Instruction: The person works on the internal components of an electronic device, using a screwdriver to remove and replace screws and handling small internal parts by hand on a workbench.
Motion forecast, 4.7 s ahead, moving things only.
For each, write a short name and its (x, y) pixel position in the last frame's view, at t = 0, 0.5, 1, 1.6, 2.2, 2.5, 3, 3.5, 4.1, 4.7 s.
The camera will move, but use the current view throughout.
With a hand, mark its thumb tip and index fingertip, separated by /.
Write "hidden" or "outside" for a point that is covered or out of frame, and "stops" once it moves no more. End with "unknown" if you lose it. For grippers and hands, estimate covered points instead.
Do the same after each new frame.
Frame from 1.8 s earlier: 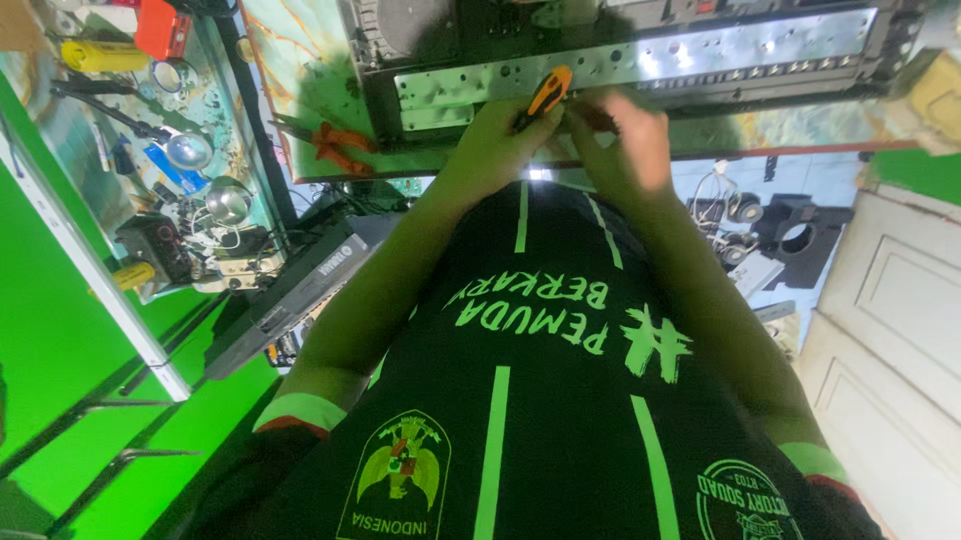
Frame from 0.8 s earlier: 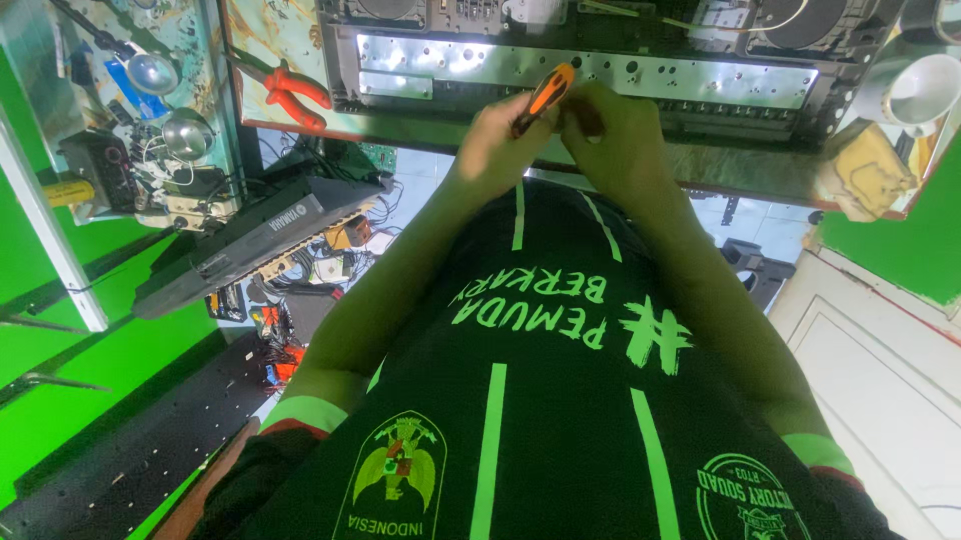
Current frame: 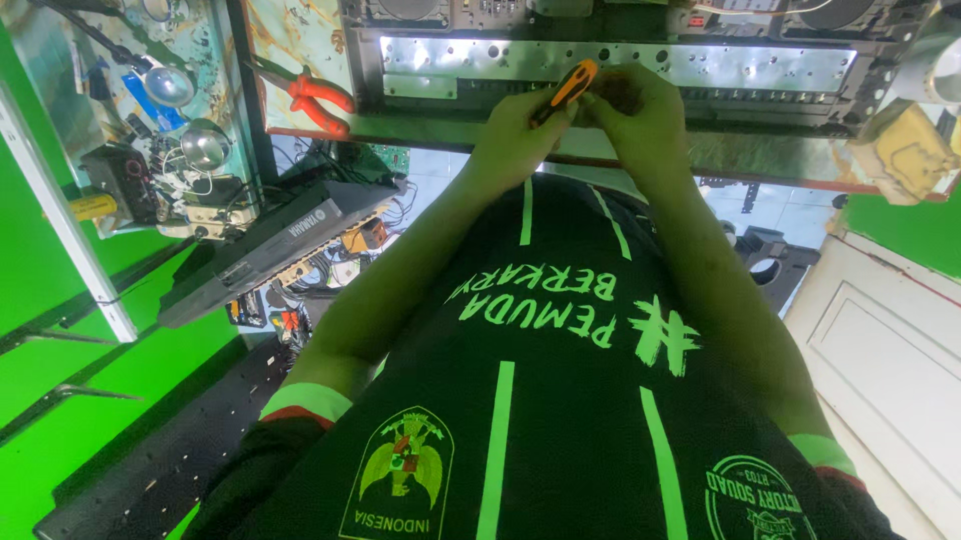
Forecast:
orange and black screwdriver: (563, 93) (564, 92) (553, 71) (569, 57) (570, 54) (571, 56) (572, 59) (568, 55) stops
left hand: (571, 111)/(570, 116) (573, 107)/(575, 107) (563, 91)/(557, 101) (572, 75)/(569, 74) (572, 71)/(574, 70) (569, 74)/(576, 64) (571, 76)/(577, 67) (566, 72)/(566, 73) (568, 70)/(567, 70) (574, 65)/(575, 58)
right hand: (586, 100)/(591, 88) (583, 106)/(588, 94) (600, 101)/(600, 88) (600, 73)/(598, 66) (601, 76)/(598, 71) (598, 77)/(597, 75) (596, 75)/(606, 75) (603, 71)/(607, 68) (601, 87)/(596, 70) (602, 95)/(600, 71)

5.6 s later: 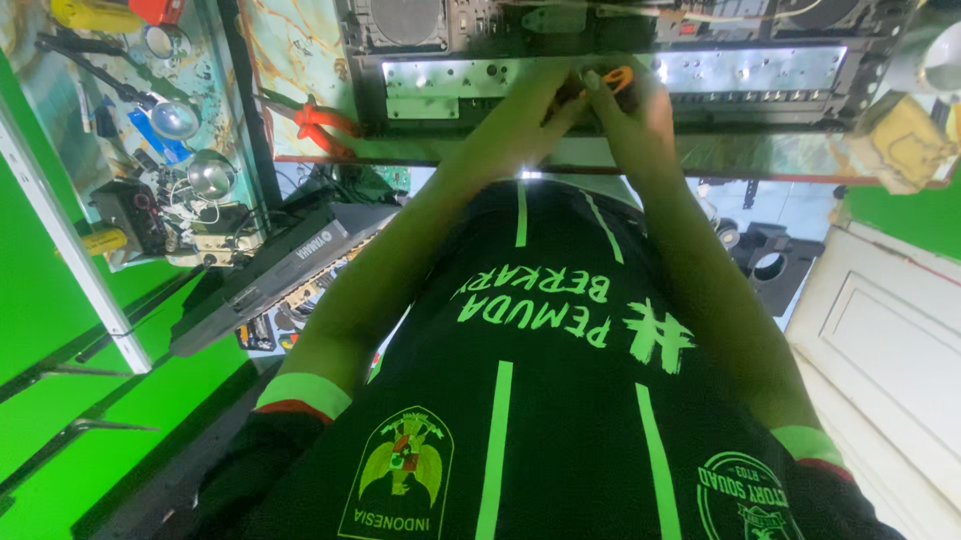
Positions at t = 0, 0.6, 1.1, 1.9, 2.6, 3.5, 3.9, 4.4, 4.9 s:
orange and black screwdriver: (598, 84) (614, 11) (594, 37) (555, 137) (551, 145) (621, 190) (638, 204) (676, 189) (673, 177)
left hand: (584, 103)/(577, 88) (490, 77)/(493, 76) (417, 86)/(421, 69) (404, 71)/(400, 51) (423, 63)/(419, 54) (423, 73)/(437, 58) (431, 77)/(443, 58) (444, 92)/(459, 74) (459, 107)/(462, 94)
right hand: (599, 81)/(598, 82) (571, 13)/(567, 21) (472, 55)/(470, 53) (457, 100)/(455, 87) (460, 105)/(460, 89) (493, 112)/(499, 107) (504, 122)/(510, 114) (514, 120)/(515, 112) (530, 120)/(522, 116)

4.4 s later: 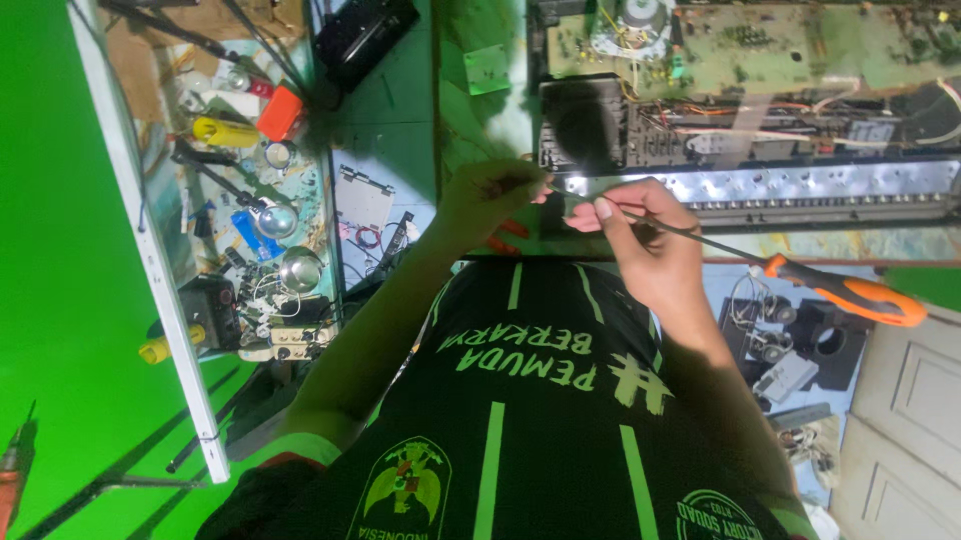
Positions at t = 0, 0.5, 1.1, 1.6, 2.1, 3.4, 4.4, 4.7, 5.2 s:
orange and black screwdriver: (751, 258) (745, 249) (772, 211) (736, 200) (733, 208) (714, 213) (733, 192) (720, 195) (720, 190)
left hand: (536, 188)/(546, 175) (545, 200)/(546, 190) (562, 189)/(569, 173) (563, 186)/(564, 161) (567, 183)/(575, 151) (558, 183)/(556, 169) (596, 126)/(585, 134) (580, 134)/(572, 142) (562, 124)/(559, 126)
right hand: (602, 207)/(602, 200) (613, 207)/(606, 204) (628, 194)/(620, 188) (605, 190)/(604, 179) (609, 190)/(610, 181) (624, 181)/(624, 184) (642, 149)/(645, 137) (625, 152)/(626, 140) (620, 150)/(621, 140)

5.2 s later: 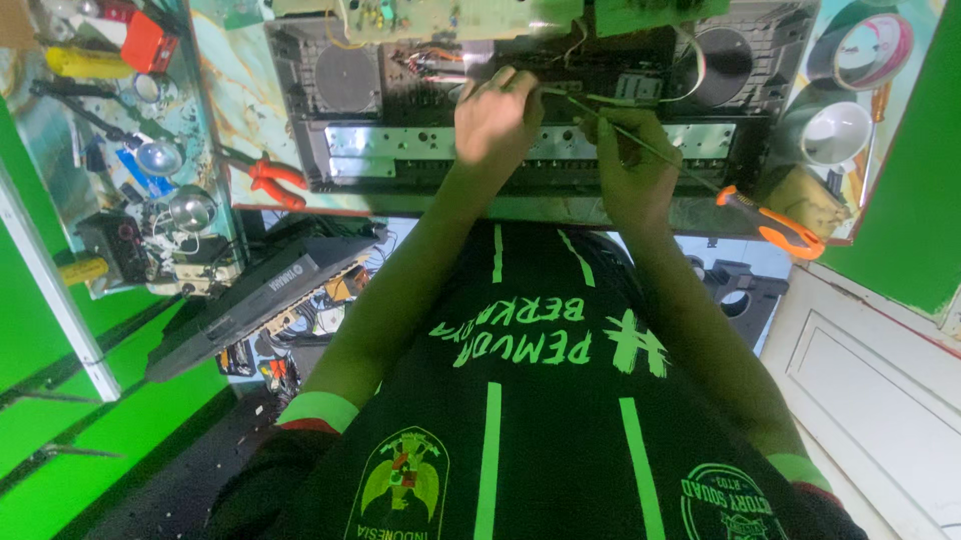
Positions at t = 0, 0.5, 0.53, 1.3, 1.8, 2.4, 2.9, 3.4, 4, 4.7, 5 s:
orange and black screwdriver: (703, 181) (732, 201) (732, 204) (727, 244) (721, 246) (704, 218) (662, 249) (651, 245) (634, 228) (624, 223) (623, 223)
left hand: (533, 84)/(529, 86) (505, 142)/(516, 143) (506, 143)/(518, 144) (517, 167)/(526, 157) (516, 174)/(524, 162) (506, 175)/(515, 162) (510, 167)/(505, 148) (518, 168)/(519, 140) (515, 162)/(515, 128) (523, 162)/(525, 135) (523, 161)/(527, 136)
right hand: (600, 127)/(602, 115) (574, 164)/(585, 152) (574, 166)/(584, 154) (585, 181)/(569, 185) (576, 184)/(569, 178) (556, 186)/(552, 180) (550, 186)/(555, 178) (551, 182)/(562, 179) (555, 174)/(563, 176) (551, 172)/(559, 175) (550, 174)/(555, 173)

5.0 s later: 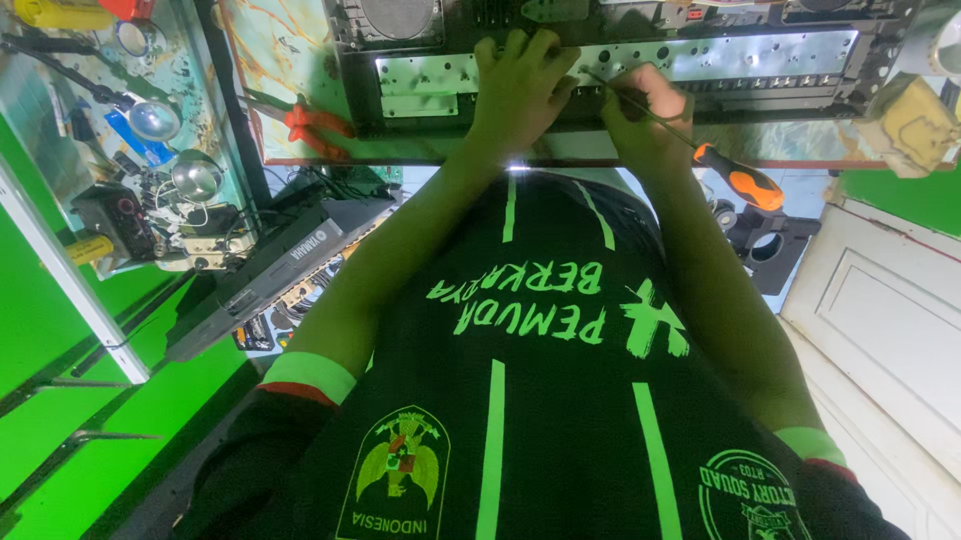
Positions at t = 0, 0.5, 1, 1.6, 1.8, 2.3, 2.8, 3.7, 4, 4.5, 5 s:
orange and black screwdriver: (692, 145) (682, 142) (680, 137) (675, 139) (674, 139) (654, 123) (605, 136) (575, 110) (560, 99) (535, 109) (531, 113)
left hand: (569, 82)/(576, 50) (569, 85)/(574, 61) (570, 87)/(576, 63) (567, 86)/(578, 63) (566, 86)/(576, 67) (561, 85)/(568, 66) (598, 139)/(618, 69) (566, 105)/(594, 57) (560, 122)/(563, 44) (540, 128)/(545, 86) (539, 122)/(508, 7)
right hand: (605, 92)/(611, 90) (601, 91)/(609, 87) (597, 89)/(605, 88) (597, 94)/(606, 86) (598, 94)/(609, 90) (595, 89)/(602, 89) (579, 105)/(578, 100) (596, 129)/(569, 77) (555, 123)/(558, 81) (555, 130)/(536, 88) (545, 135)/(518, 87)

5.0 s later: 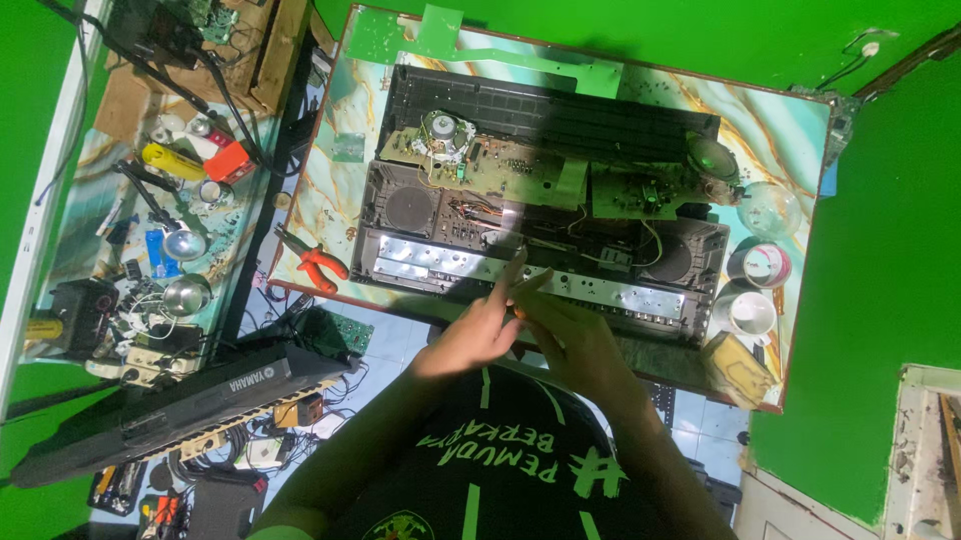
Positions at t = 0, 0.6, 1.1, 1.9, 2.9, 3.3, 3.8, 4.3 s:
orange and black screwdriver: (518, 312) (532, 310) (538, 313) (528, 312) (520, 338) (503, 355) (540, 319) (559, 306)
left hand: (519, 320)/(513, 253) (532, 323)/(529, 269) (528, 324)/(534, 263) (518, 317)/(522, 298) (526, 342)/(540, 293) (520, 346)/(529, 292) (529, 322)/(550, 272) (549, 308)/(566, 283)
right hand: (527, 326)/(516, 295) (539, 323)/(531, 288) (545, 328)/(538, 295) (539, 323)/(532, 301) (527, 354)/(528, 325) (504, 362)/(507, 339) (530, 340)/(543, 309) (566, 318)/(567, 283)

